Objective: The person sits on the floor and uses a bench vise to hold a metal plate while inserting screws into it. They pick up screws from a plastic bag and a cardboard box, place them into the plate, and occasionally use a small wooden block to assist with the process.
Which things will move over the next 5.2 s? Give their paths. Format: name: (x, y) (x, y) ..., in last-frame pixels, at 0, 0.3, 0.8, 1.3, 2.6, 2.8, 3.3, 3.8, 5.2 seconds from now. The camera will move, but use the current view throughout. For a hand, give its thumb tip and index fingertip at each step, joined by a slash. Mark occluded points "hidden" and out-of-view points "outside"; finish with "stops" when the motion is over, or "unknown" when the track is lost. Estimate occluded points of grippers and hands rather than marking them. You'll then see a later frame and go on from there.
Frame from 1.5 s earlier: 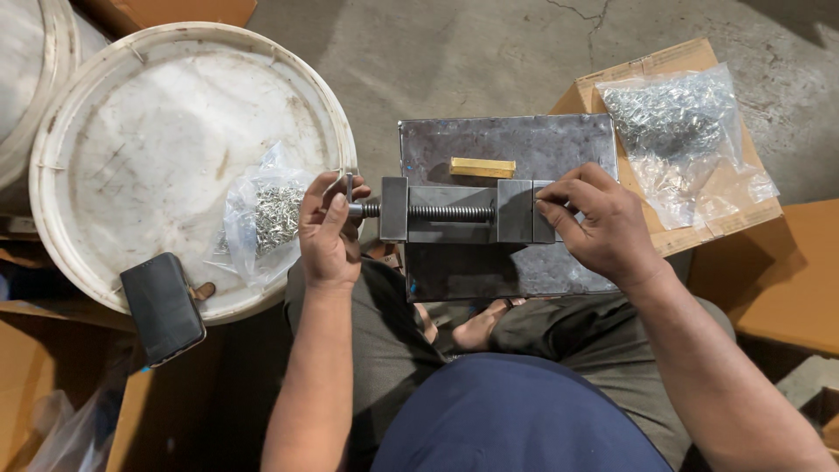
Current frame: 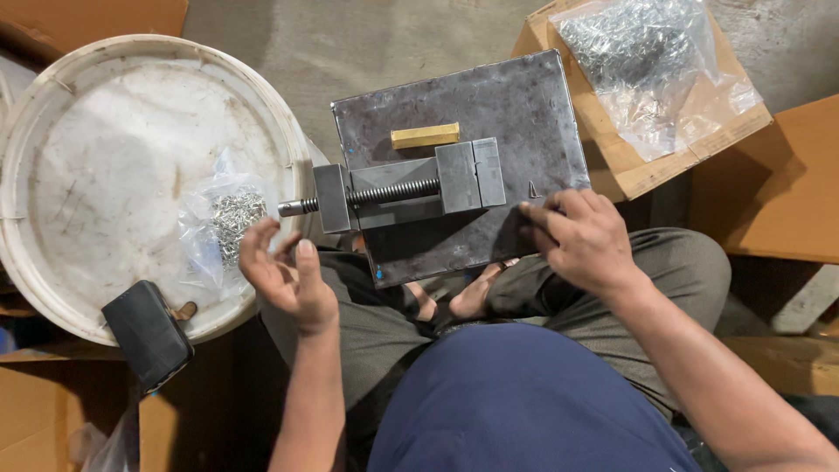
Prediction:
small metal pin: (534, 189) (534, 189) (534, 189) (534, 189) (534, 189) (531, 187) (516, 218) (497, 232) (482, 227)
left hand: (308, 246)/(259, 227) (387, 274)/(377, 272) (516, 256)/(501, 241) (491, 238)/(500, 241) (491, 249)/(487, 228) (491, 249)/(486, 229) (504, 243)/(502, 213) (489, 234)/(494, 237) (482, 235)/(485, 227)
right hand: (528, 233)/(523, 208) (540, 259)/(521, 232) (529, 247)/(529, 238) (506, 230)/(507, 220) (547, 202)/(548, 191) (529, 199)/(540, 192) (525, 217)/(528, 222) (507, 241)/(505, 232) (489, 234)/(492, 221)

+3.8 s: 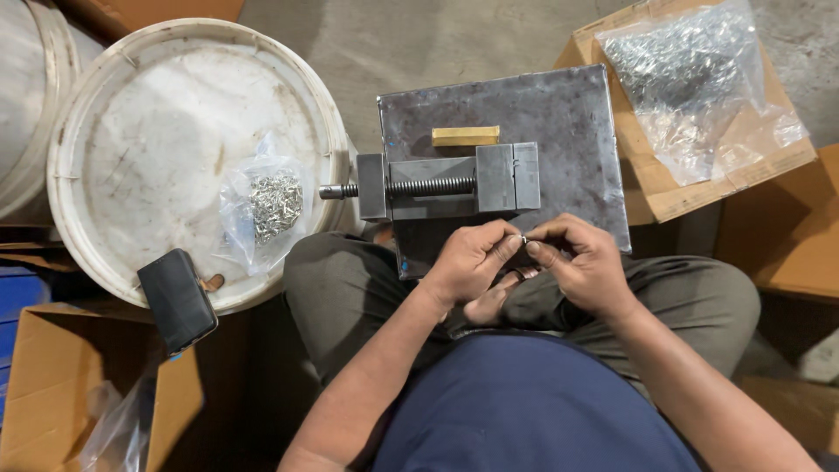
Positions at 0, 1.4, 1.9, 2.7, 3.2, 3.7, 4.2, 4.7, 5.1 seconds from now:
small metal pin: (524, 239) (510, 232) (533, 159) hidden hidden hidden hidden hidden hidden
left hand: (516, 239)/(520, 243) (509, 241)/(512, 232) (518, 248)/(517, 230) (508, 248)/(504, 237) (479, 271)/(471, 261) (455, 286)/(441, 277) (459, 278)/(445, 268) (464, 275)/(452, 262) (466, 276)/(457, 261)
right hand: (533, 249)/(532, 240) (517, 239)/(521, 227) (546, 168)/(545, 158) (631, 144)/(632, 131) (682, 119)/(692, 103) (676, 105)/(675, 114) (671, 119)/(704, 103) (697, 98)/(737, 90) (682, 116)/(684, 123)

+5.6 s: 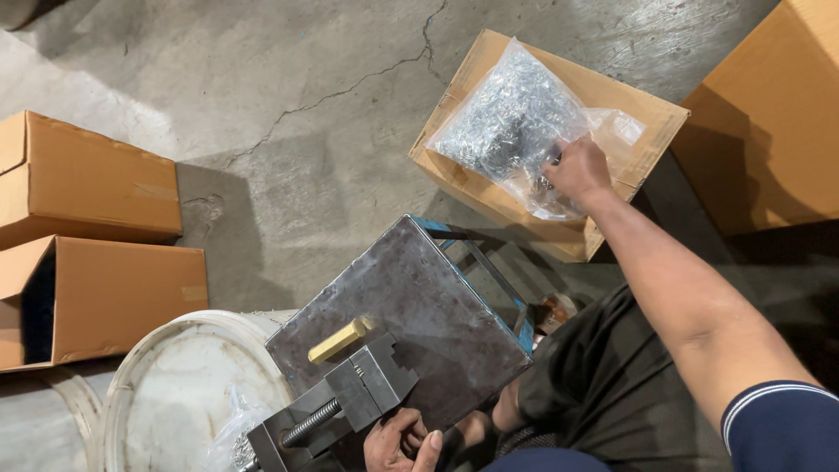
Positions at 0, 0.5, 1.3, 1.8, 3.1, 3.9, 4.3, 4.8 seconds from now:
handful of small metal pins: (552, 157) (549, 164) (564, 162) (579, 166) (431, 327) stops
left hand: (437, 432)/(422, 423) (436, 431)/(422, 419) (434, 427)/(421, 415) (441, 424)/(428, 413) (446, 413)/(434, 402) (451, 411)/(439, 399) (457, 390)/(444, 377) (461, 386)/(446, 374)
right hand: (533, 161)/(545, 147) (538, 173)/(535, 149) (567, 126)/(555, 136) (572, 120)/(574, 141) (450, 308)/(441, 304) (464, 347)/(456, 335) (474, 314)/(472, 304) (465, 308)/(457, 298)

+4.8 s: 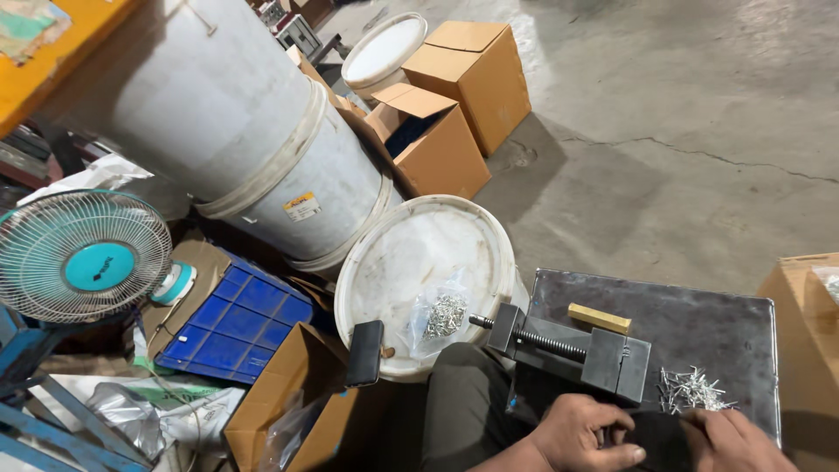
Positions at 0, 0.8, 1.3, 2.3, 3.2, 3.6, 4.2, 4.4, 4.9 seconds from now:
small metal pin: hidden hidden (658, 415) (685, 432) (624, 355) (624, 353) (623, 362) stops
left hand: (636, 458)/(624, 436) (656, 433)/(648, 420) (664, 423)/(659, 415) (647, 446)/(650, 433) (639, 454)/(638, 439) (637, 455)/(639, 439) (636, 457)/(633, 442) stops
right hand: (683, 418)/(686, 404) (627, 398)/(629, 395) (648, 394)/(654, 392) (700, 442)/(702, 436) (640, 365)/(646, 358) (639, 366)/(644, 358) (717, 437)/(737, 428) (710, 437)/(718, 425) (655, 429)/(655, 410)

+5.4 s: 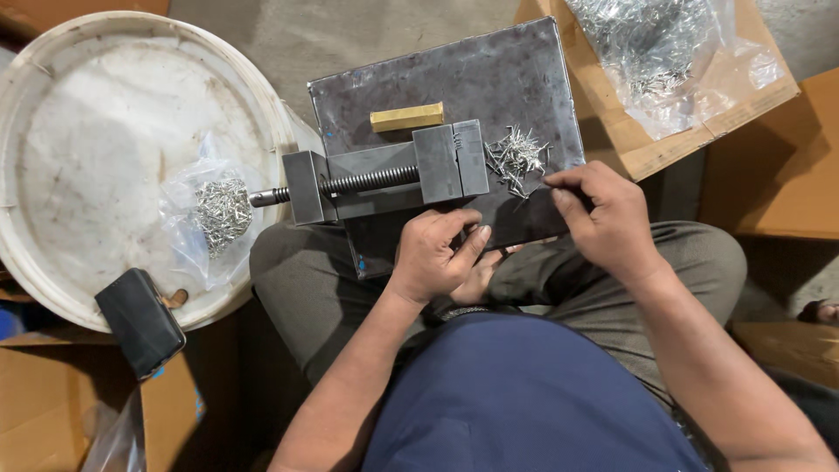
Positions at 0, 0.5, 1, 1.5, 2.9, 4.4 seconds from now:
small metal pin: (520, 195) (519, 193) (506, 219) (500, 219) (461, 143) (464, 147)
left hand: (487, 232)/(479, 218) (490, 236)/(482, 223) (510, 241)/(492, 206) (497, 237)/(489, 204) (477, 221)/(472, 226) (481, 230)/(479, 228)
right hand: (555, 195)/(548, 180) (526, 205)/(529, 195) (513, 212)/(518, 208) (517, 218)/(508, 218) (473, 148)/(470, 138) (475, 152)/(477, 144)

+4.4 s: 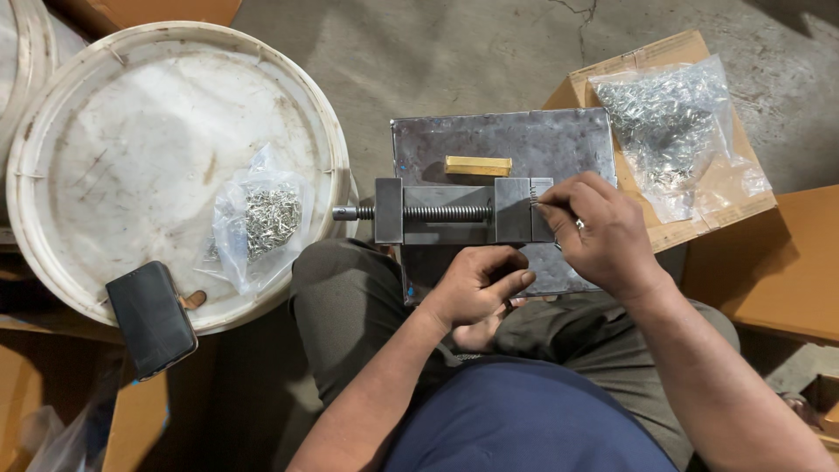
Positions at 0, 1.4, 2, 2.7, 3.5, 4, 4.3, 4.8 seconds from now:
small metal pin: hidden hidden (540, 262) (537, 269) (556, 231) (535, 205) (534, 198) (534, 193)
left hand: (530, 278)/(525, 276) (544, 284)/(534, 256) (535, 270)/(526, 275) (534, 272)/(530, 274) (522, 264)/(520, 269) stops
right hand: (545, 208)/(549, 201) (564, 264)/(570, 257) (551, 263)/(546, 268) (552, 262)/(546, 276) (557, 233)/(565, 230) (547, 208)/(550, 203) (544, 201)/(547, 198) (543, 194)/(548, 191)

